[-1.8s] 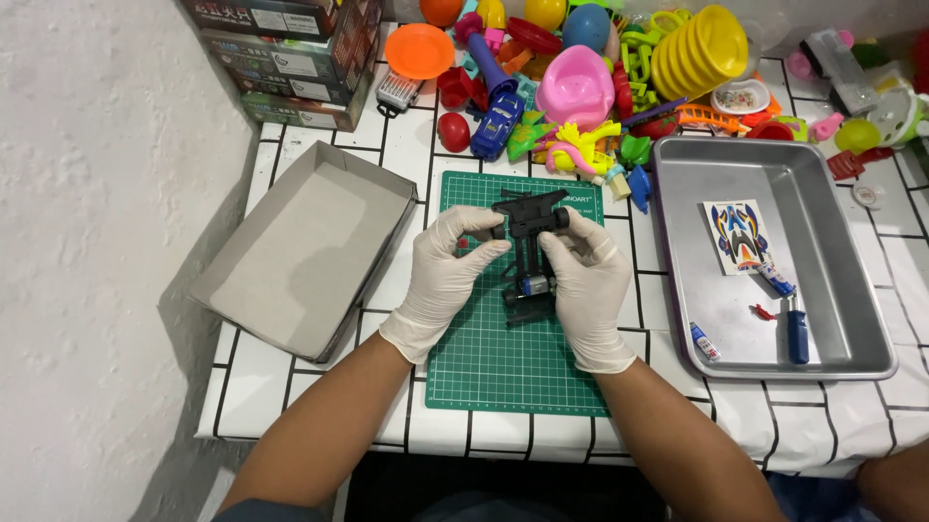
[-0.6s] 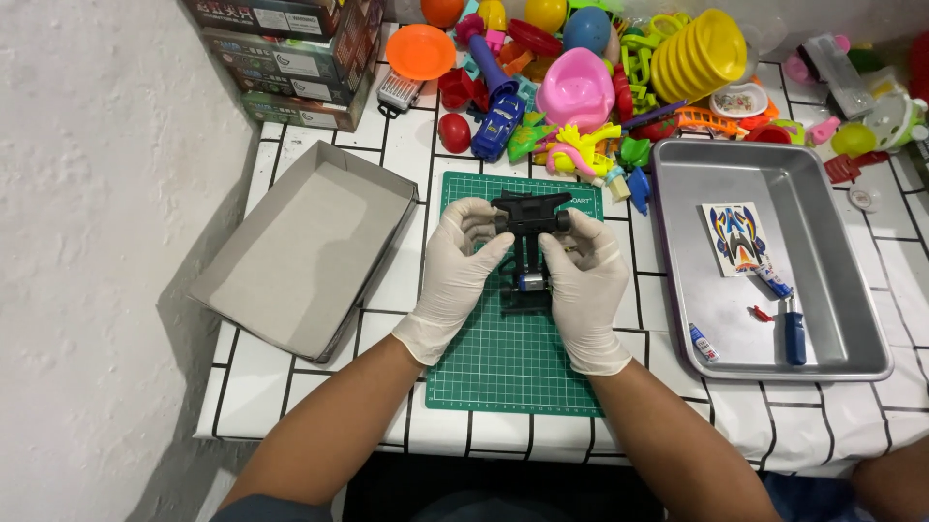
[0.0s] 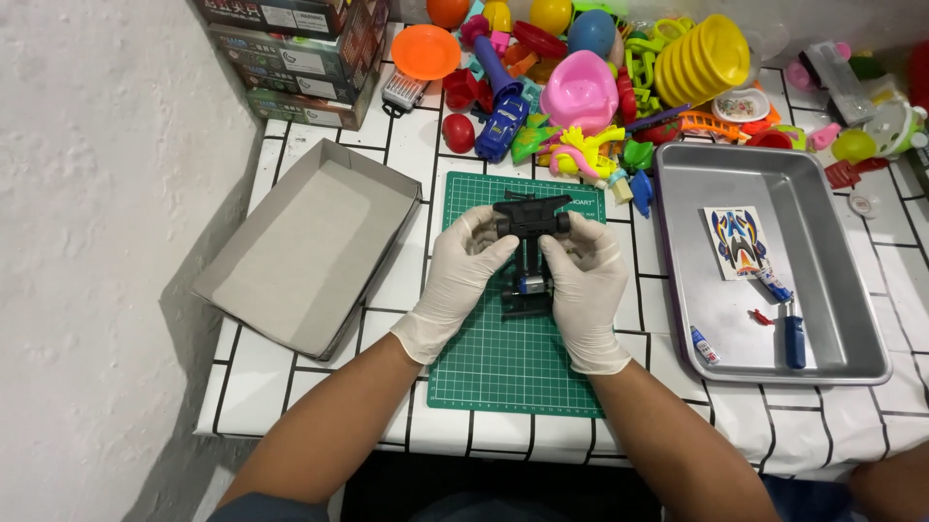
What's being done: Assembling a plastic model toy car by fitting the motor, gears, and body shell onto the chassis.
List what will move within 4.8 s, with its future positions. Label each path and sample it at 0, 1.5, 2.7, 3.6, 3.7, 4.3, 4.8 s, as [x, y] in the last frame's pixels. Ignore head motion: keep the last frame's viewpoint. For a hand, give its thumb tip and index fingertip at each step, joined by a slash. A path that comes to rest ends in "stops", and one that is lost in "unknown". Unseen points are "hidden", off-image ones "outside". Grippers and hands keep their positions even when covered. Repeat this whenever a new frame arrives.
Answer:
black toy car chassis: [530, 255] [526, 260] [539, 246] [540, 246] [540, 246] [536, 243] [487, 207]
left hand: [522, 237]/[508, 211] [513, 241]/[502, 220] [530, 249]/[529, 246] [533, 248]/[530, 246] [533, 248]/[530, 245] [527, 246]/[527, 243] [475, 213]/[477, 212]
right hand: [540, 237]/[567, 217] [533, 239]/[557, 219] [545, 230]/[606, 200] [541, 230]/[615, 190] [545, 232]/[610, 194] [544, 233]/[597, 202] [555, 232]/[545, 210]

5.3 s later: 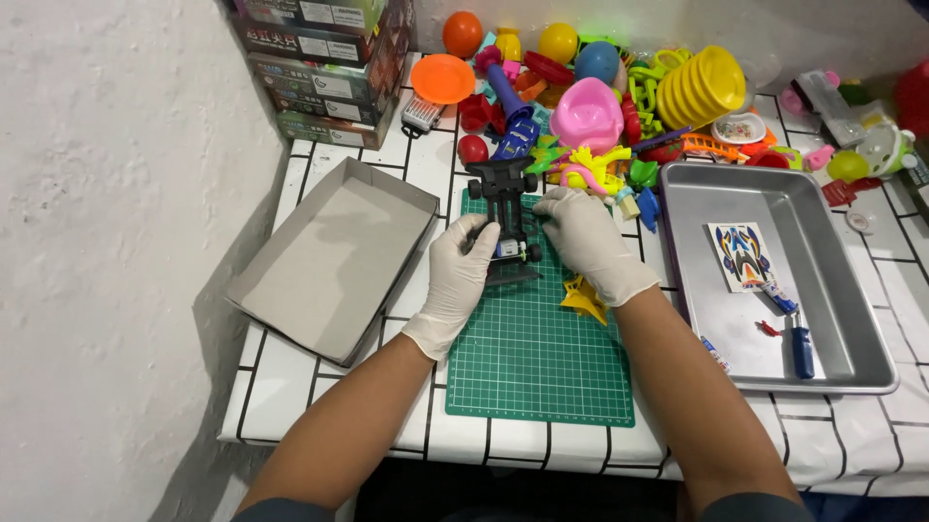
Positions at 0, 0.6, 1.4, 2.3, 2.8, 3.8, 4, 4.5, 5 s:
black toy car chassis: [507, 220] [524, 234] [537, 238] [539, 239] [538, 236] [532, 244] stops
black battery retainer clip: [539, 213] [581, 205] [540, 239] [540, 236] [539, 237] [533, 239] stops
left hand: [497, 223]/[497, 222] [517, 236]/[520, 233] [532, 243]/[537, 235] [528, 245]/[535, 235] [524, 243]/[530, 232] [530, 234]/[532, 241] [531, 234]/[532, 241] [530, 237]/[527, 235] [520, 240]/[516, 229]
right hand: [549, 225]/[535, 217] [599, 203]/[595, 184] [550, 246]/[550, 225] [552, 239]/[554, 222] [551, 239]/[557, 220] [542, 244]/[550, 224] [542, 248]/[549, 229] [541, 245]/[552, 221] [557, 234]/[550, 213]

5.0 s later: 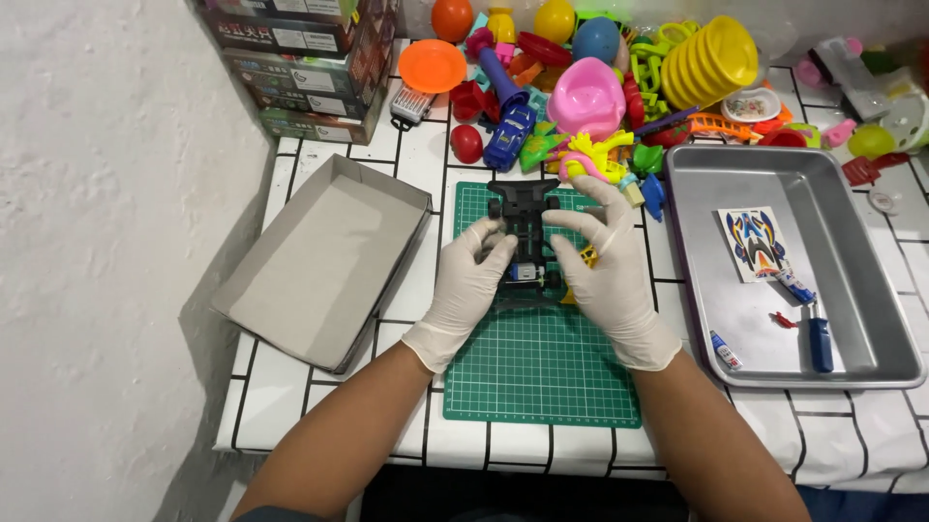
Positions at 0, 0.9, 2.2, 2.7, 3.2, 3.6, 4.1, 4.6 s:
black toy car chassis: [525, 244] [532, 252] [533, 291] stops
yellow car body shell: [585, 264] [585, 264] [585, 264] [585, 264] [596, 266] [590, 254] [585, 236] [537, 277]
black battery retainer clip: [525, 241] [532, 249] [534, 285] [534, 285] [534, 285] [534, 285] [534, 285] hidden
left hand: [517, 236]/[513, 224] [518, 244]/[523, 225] [505, 237]/[515, 219] [538, 310]/[541, 244] [541, 323]/[540, 227] [528, 248]/[515, 191] [521, 268]/[526, 219] [528, 287]/[525, 220]
right hand: [554, 231]/[546, 210] [543, 252]/[542, 236] [555, 272]/[548, 258] [580, 329]/[591, 228] [600, 314]/[585, 240] [601, 288]/[586, 253] [606, 272]/[594, 256] [570, 318]/[558, 312]

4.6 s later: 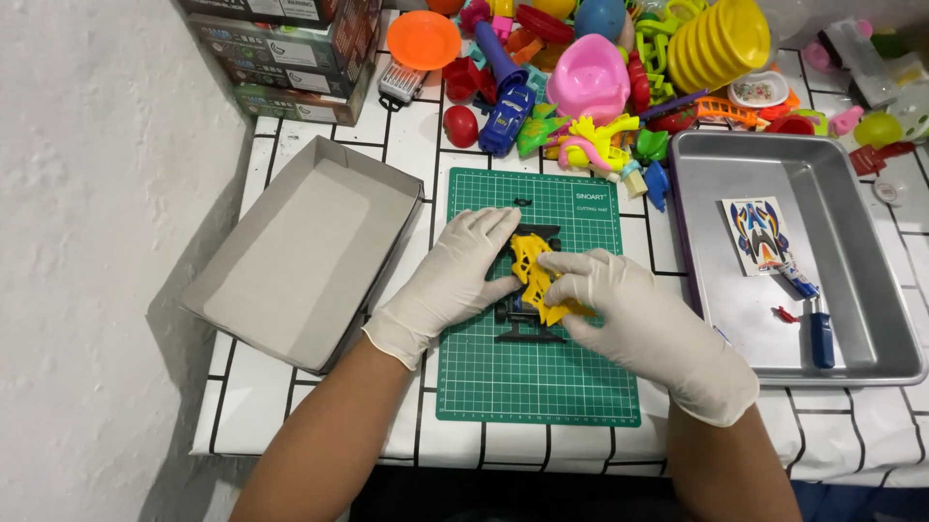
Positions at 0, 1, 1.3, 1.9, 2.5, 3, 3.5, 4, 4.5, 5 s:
black toy car chassis: [528, 286] [528, 286] [528, 286] [528, 286] [528, 286] [528, 286] [528, 286] [532, 282] [537, 250] [535, 245]
yellow car body shell: [540, 277] [524, 272] [525, 273] [528, 275] [532, 275] [534, 275] [533, 279] [530, 279] [533, 256] [531, 250]
left hand: [524, 282]/[521, 210] [515, 285]/[527, 219] [512, 286]/[528, 222] [497, 262]/[532, 225] [520, 269]/[533, 234] [536, 293]/[537, 234] [530, 290]/[533, 223] [527, 288]/[528, 209] [540, 267]/[543, 182] [551, 282]/[537, 229]
right hand: [570, 316]/[557, 309] [545, 316]/[536, 312] [541, 319]/[533, 314] [536, 319]/[536, 303] [535, 320]/[536, 306] [535, 322]/[542, 306] [535, 276]/[566, 288] [526, 279]/[551, 287] [519, 265]/[533, 225] [519, 266]/[527, 230]

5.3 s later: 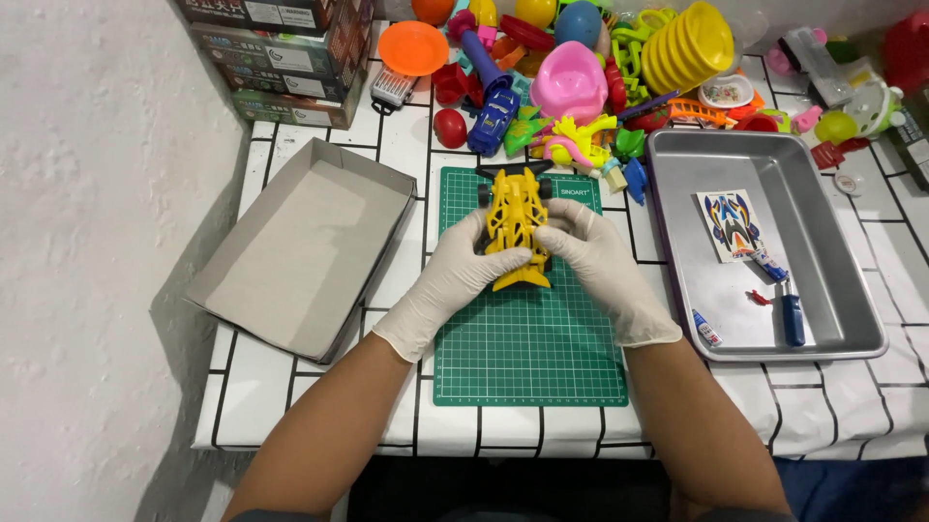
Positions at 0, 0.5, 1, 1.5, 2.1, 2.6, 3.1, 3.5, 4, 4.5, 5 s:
black toy car chassis: [515, 229] [486, 217] [484, 221] [486, 223] [453, 199] [462, 204] [468, 178] [468, 188] [471, 196] [472, 202] [471, 205]
yellow car body shell: [517, 228] [487, 207] [486, 210] [489, 214] [455, 187] [465, 192] [469, 162] [471, 174] [475, 183] stops
small black body lock clip: [511, 198] [511, 198] [511, 198] [511, 198] [511, 198] [515, 199] [506, 219] [490, 226] hidden hidden hidden
left hand: [532, 253]/[520, 213] [504, 209]/[498, 202] [505, 210]/[492, 202] [515, 219]/[499, 209] [471, 189]/[459, 181] [481, 191]/[471, 185] [479, 149]/[467, 153] [481, 159]/[473, 168] [488, 168]/[483, 181] [494, 170]/[487, 187] [491, 173]/[483, 192]
right hand: [528, 232]/[531, 206] [517, 263]/[520, 200] [509, 262]/[510, 208] [507, 261]/[509, 213] [543, 204]/[534, 184] [518, 205]/[515, 199] [514, 224]/[512, 219] [500, 231]/[500, 230] [494, 235]/[495, 239] [496, 226]/[497, 216] [497, 220]/[492, 211]

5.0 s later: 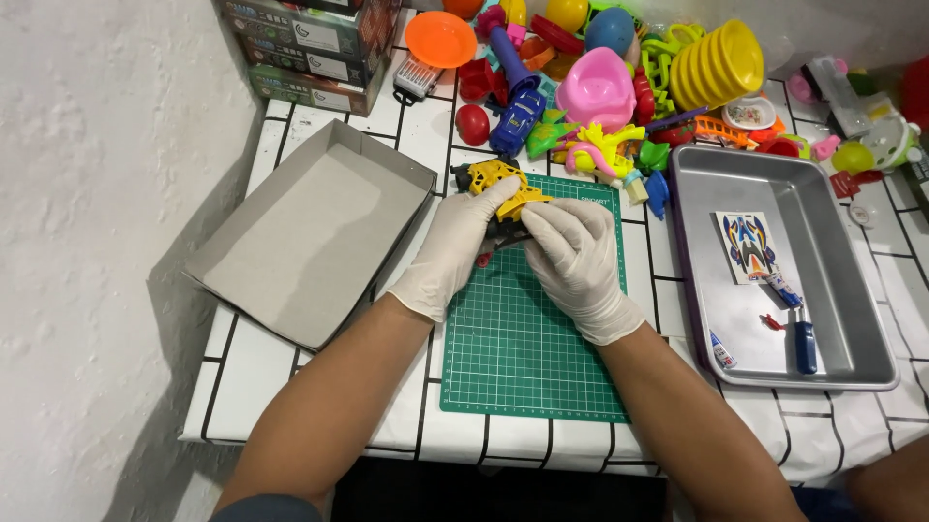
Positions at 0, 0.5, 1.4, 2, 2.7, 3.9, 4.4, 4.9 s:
black toy car chassis: [498, 204] [499, 203] [510, 209] [504, 202] [501, 209] [509, 217] [533, 217] [554, 247]
yellow car body shell: [504, 190] [505, 189] [518, 195] [508, 188] [508, 196] [515, 203] [535, 206] [554, 240]
left hand: [524, 173]/[508, 192] [531, 170]/[514, 188] [536, 178]/[526, 199] [527, 169]/[517, 186] [535, 188]/[518, 197] [551, 202]/[530, 216] [566, 214]/[546, 204] [581, 260]/[556, 247]
right hand: [525, 223]/[524, 213] [521, 224]/[529, 211] [531, 230]/[523, 224] [526, 239]/[540, 216] [532, 232]/[530, 226] [535, 245]/[534, 239] [605, 202]/[620, 167] [553, 228]/[570, 193]

